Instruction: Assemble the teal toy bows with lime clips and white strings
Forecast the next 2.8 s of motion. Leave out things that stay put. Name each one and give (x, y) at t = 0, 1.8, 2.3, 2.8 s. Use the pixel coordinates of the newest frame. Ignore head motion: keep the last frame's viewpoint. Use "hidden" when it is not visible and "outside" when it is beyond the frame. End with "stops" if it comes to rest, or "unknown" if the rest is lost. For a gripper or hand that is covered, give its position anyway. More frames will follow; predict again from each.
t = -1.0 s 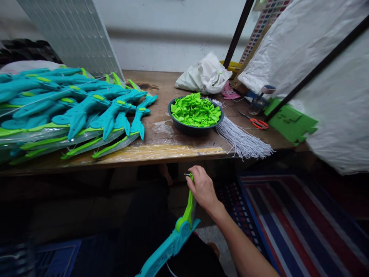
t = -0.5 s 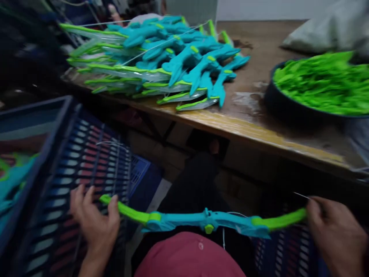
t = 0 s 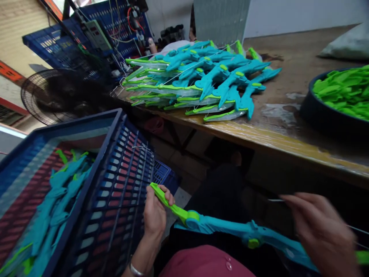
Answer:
teal toy bow with lime tips: (252, 235) hidden hidden (298, 266)
white string: (278, 201) hidden (264, 264) (344, 262)

